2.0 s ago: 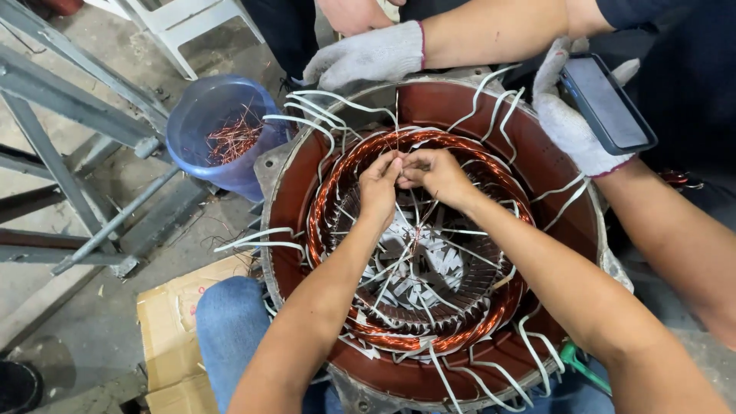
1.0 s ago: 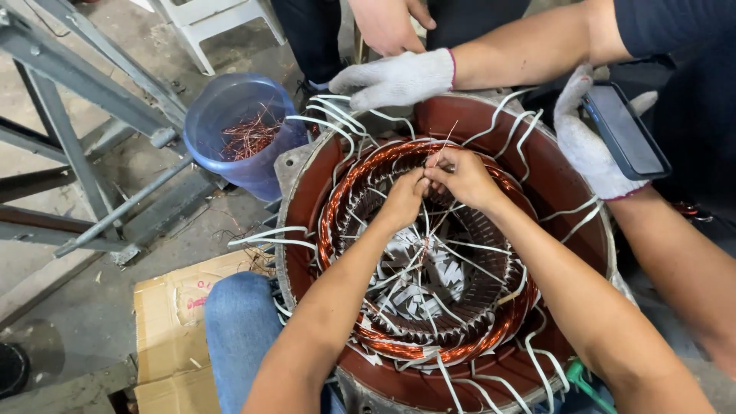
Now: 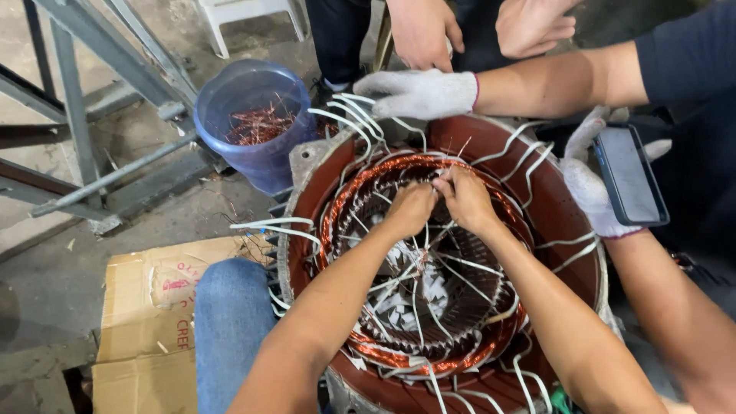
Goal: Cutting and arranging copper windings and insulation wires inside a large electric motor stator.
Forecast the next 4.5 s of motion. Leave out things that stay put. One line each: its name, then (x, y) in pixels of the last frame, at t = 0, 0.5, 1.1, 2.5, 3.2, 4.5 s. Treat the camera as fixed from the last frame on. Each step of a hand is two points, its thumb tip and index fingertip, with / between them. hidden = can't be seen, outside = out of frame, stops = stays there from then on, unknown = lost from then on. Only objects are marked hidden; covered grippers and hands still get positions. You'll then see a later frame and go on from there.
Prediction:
left hand: (436, 200)/(432, 207) (432, 206)/(427, 203) (422, 179)/(430, 178) (433, 187)/(437, 192) stops
right hand: (434, 181)/(442, 182) (437, 177)/(439, 181) (442, 181)/(441, 178) (442, 175)/(440, 178) (453, 166)/(451, 164) (446, 171)/(443, 165)

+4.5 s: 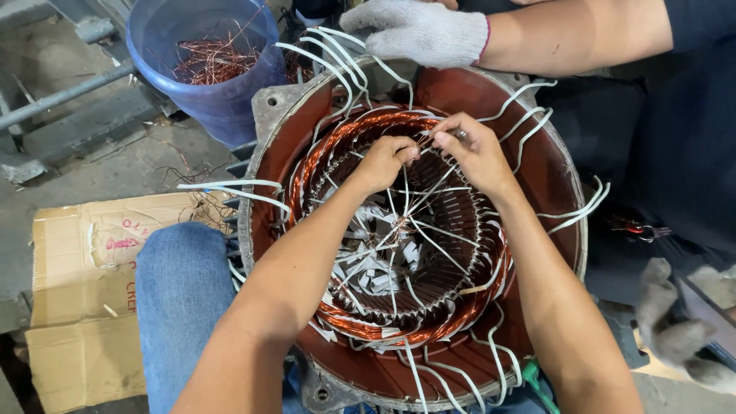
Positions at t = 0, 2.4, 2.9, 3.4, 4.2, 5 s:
black and yellow pliers: hidden outside (396, 387) (332, 302) (479, 165) (475, 162)

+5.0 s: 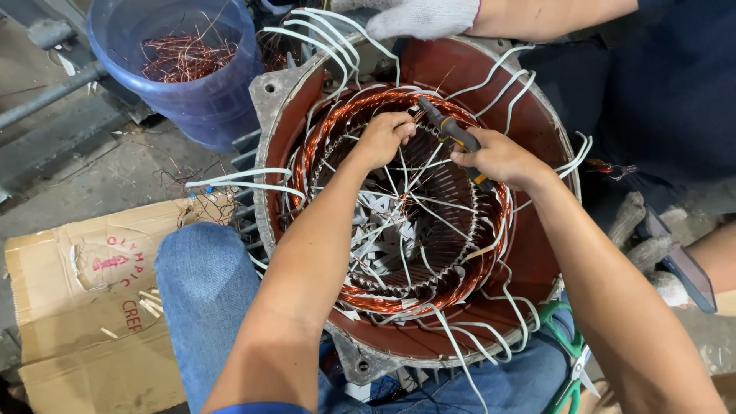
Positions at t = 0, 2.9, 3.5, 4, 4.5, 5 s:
green-handled scissors: (574, 363) (574, 363) (574, 363) (613, 190) (479, 137) (477, 134)
copper lead wire with white sleeve: (414, 118) (367, 118) (397, 124) (423, 121) (398, 93) (406, 110)
left hand: (412, 127)/(413, 139) (367, 133)/(365, 130) (403, 150)/(403, 103) (435, 113)/(430, 120) (418, 93)/(419, 102) (423, 99)/(422, 114)
right hand: (455, 153)/(457, 153) (668, 337)/(661, 322) (548, 364)/(593, 336) (504, 169)/(511, 138) (448, 137)/(448, 131) (445, 135)/(442, 129)

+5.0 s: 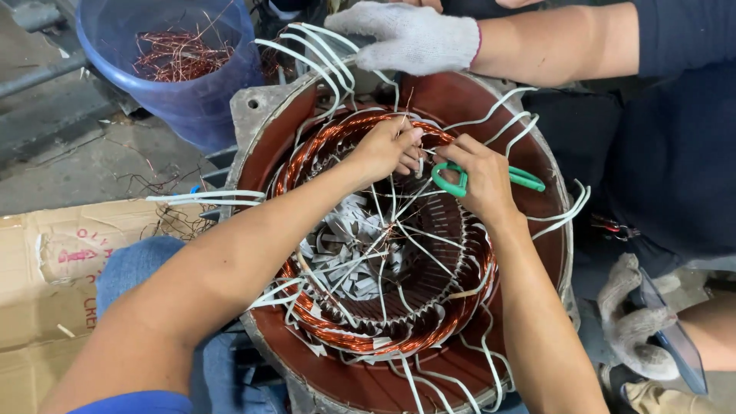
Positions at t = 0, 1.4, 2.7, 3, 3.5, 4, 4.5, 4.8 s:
green-handled scissors: (471, 175) (459, 175) (442, 192) (438, 191) (481, 166) (454, 187) (493, 174) (476, 166)
copper lead wire with white sleeve: (403, 136) (403, 132) (403, 135) (407, 133) (413, 126) (413, 127) (411, 142) (400, 169)
left hand: (421, 127)/(419, 141) (418, 125)/(419, 144) (409, 124)/(421, 147) (411, 121)/(421, 143) (419, 117)/(427, 142) (420, 118)/(427, 145) (422, 144)/(425, 153) (408, 173)/(409, 176)
right hand: (440, 166)/(438, 160) (430, 167)/(429, 168) (424, 168)/(421, 171) (423, 168)/(420, 169) (449, 164)/(444, 157) (430, 169)/(428, 166) (451, 168)/(456, 165) (439, 178)/(441, 181)

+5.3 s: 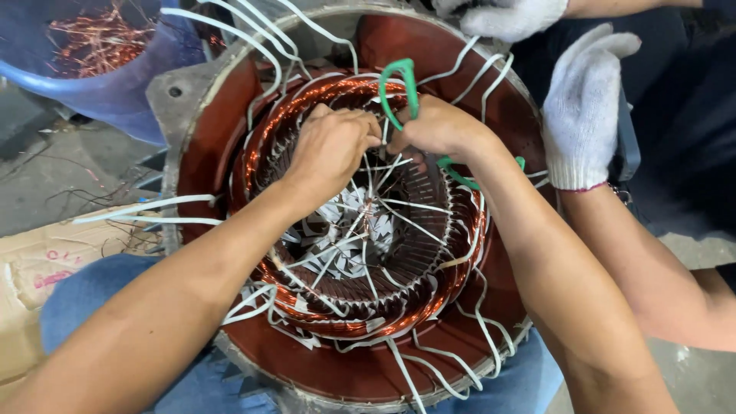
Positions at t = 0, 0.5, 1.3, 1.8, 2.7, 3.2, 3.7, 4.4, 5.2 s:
green-handled scissors: (421, 127) (439, 150) (426, 142) (449, 125) (397, 161) (386, 159) (416, 150) (385, 178) (712, 387)
copper lead wire with white sleeve: (368, 136) (356, 126) (350, 113) (350, 150) (317, 99) (347, 73) (335, 137) (343, 219) (323, 168)
left hand: (375, 145)/(373, 148) (370, 109)/(379, 124) (359, 86)/(371, 115) (348, 144)/(367, 135) (308, 73)/(325, 100) (347, 53)/(359, 77) (326, 141)/(346, 142) (357, 231)/(339, 206) (322, 178)/(332, 153)
right hand: (395, 150)/(396, 149) (404, 130)/(402, 127) (395, 138)/(389, 134) (424, 118)/(419, 112) (356, 153)/(348, 140) (371, 125)/(359, 116) (379, 151)/(375, 137) (361, 203)/(355, 201) outside

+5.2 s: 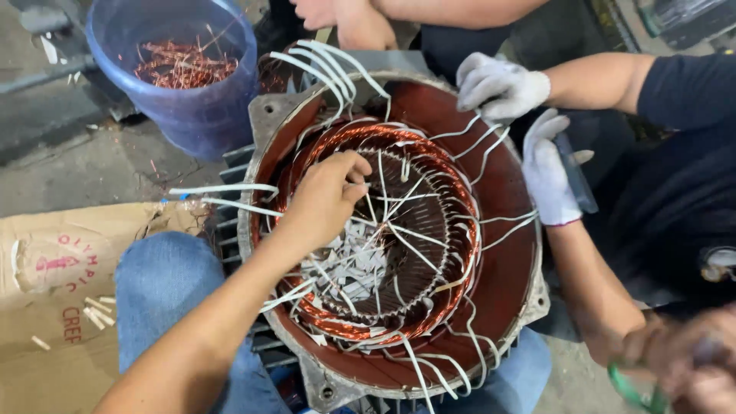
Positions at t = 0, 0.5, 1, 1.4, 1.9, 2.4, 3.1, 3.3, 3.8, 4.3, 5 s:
green-handled scissors: (650, 385) (520, 412) outside hidden hidden hidden hidden hidden hidden hidden hidden
copper lead wire with white sleeve: (363, 186) (372, 196) (369, 185) (365, 168) (386, 169) (393, 160) (367, 126) (379, 137) (390, 158) (386, 168) (387, 170)
left hand: (362, 193)/(372, 176) (380, 193)/(359, 201) (377, 187)/(381, 187) (380, 163)/(379, 167) (387, 170)/(390, 162) (389, 165)/(387, 162) (370, 110)/(387, 125) (381, 129)/(384, 143) (395, 148)/(396, 156) (381, 171)/(387, 166) (383, 170)/(389, 172)
right hand: (668, 362)/(671, 345) (514, 390)/(566, 385) (542, 356)/(564, 332) (414, 171)/(408, 165) (392, 175)/(388, 176) (405, 169)/(401, 164) (427, 160)/(419, 154) (419, 170)/(412, 166) (402, 178)/(397, 178) (398, 176)/(399, 177) (399, 175)/(397, 171)

